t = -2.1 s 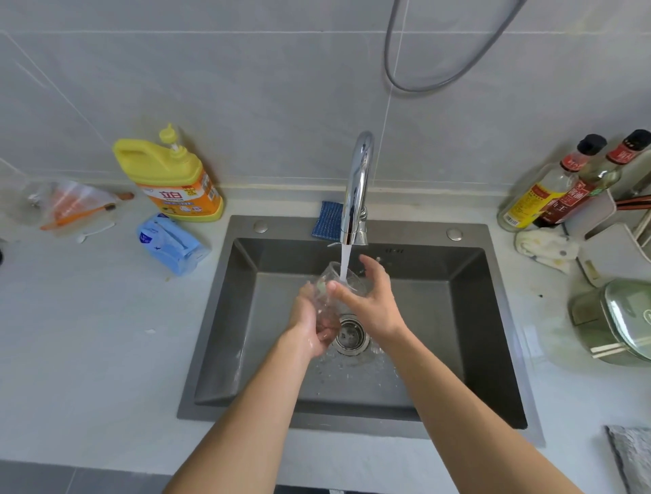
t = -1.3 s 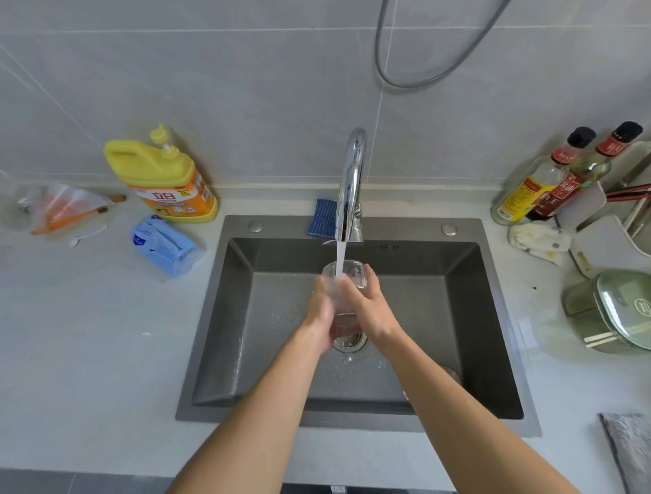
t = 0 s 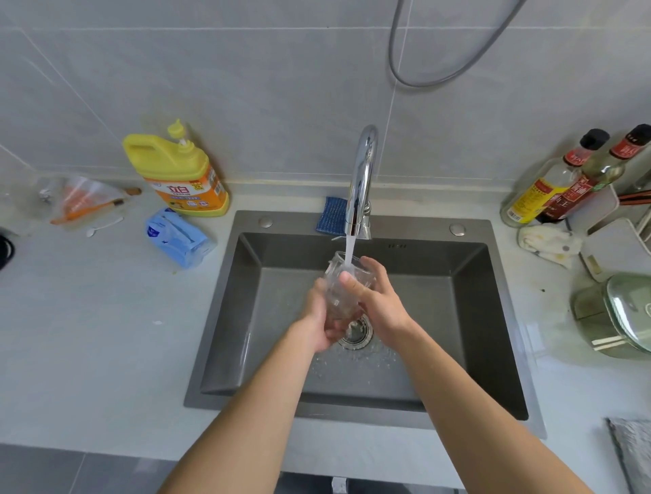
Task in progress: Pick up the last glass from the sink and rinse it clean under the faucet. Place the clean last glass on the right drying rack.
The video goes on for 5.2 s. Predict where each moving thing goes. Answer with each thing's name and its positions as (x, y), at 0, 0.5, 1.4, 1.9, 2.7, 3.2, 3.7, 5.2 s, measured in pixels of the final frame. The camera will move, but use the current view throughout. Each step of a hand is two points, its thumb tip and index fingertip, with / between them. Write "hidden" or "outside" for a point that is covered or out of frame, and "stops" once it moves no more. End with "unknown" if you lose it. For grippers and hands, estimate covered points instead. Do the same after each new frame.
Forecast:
clear drinking glass: (347, 284) (352, 294) (339, 285) (345, 289) (350, 299) (343, 297) (340, 290) (376, 316)
left hand: (332, 276)/(355, 302) (366, 262)/(376, 272) (332, 261)/(352, 278) (362, 313)/(348, 274) (369, 280)/(370, 285) (361, 291)/(347, 281) (355, 310)/(337, 270) (377, 278)/(387, 310)
right hand: (340, 279)/(357, 259) (363, 262)/(376, 256) (333, 314)/(350, 265) (341, 314)/(340, 283) (349, 303)/(363, 272) (377, 279)/(362, 265) (361, 250)/(354, 250) (388, 287)/(384, 308)

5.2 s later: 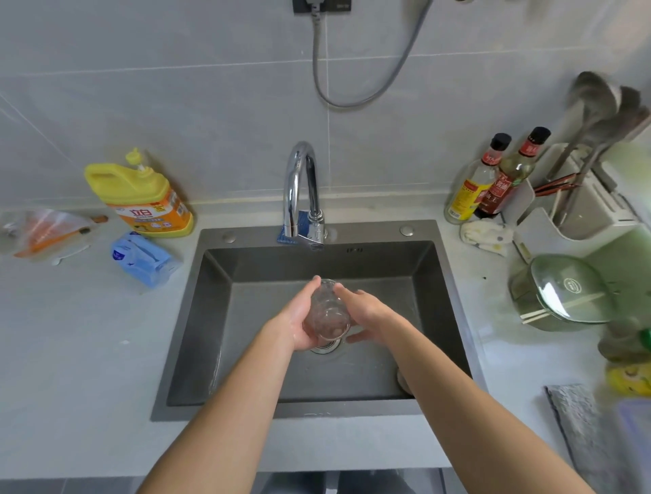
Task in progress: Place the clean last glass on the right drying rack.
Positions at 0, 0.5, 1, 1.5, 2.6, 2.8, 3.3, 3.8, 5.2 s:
clear drinking glass: (329, 312) (359, 301) (377, 332) (448, 409) hidden hidden hidden hidden hidden
left hand: (326, 277)/(339, 306) (376, 305)/(362, 273) (388, 354)/(396, 301) (443, 444)/(476, 392) unknown
right hand: (336, 283)/(337, 304) (376, 304)/(374, 295) (364, 344)/(398, 326) (432, 421)/(477, 413) unknown

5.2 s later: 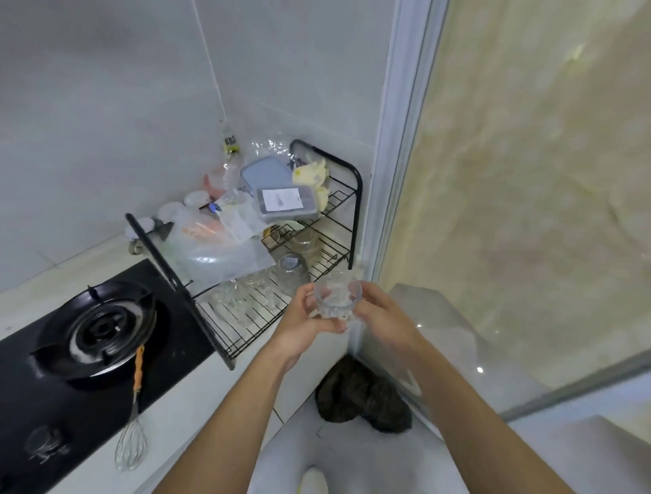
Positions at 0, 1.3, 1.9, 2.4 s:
clear drinking glass: (337, 298) (333, 257) (324, 255) (322, 251)
left hand: (346, 332)/(327, 293) (321, 255)/(328, 264) (315, 256)/(326, 255) (325, 267)/(330, 263)
right hand: (346, 307)/(342, 288) (335, 238)/(339, 247) (325, 240)/(327, 241) (322, 238)/(325, 246)

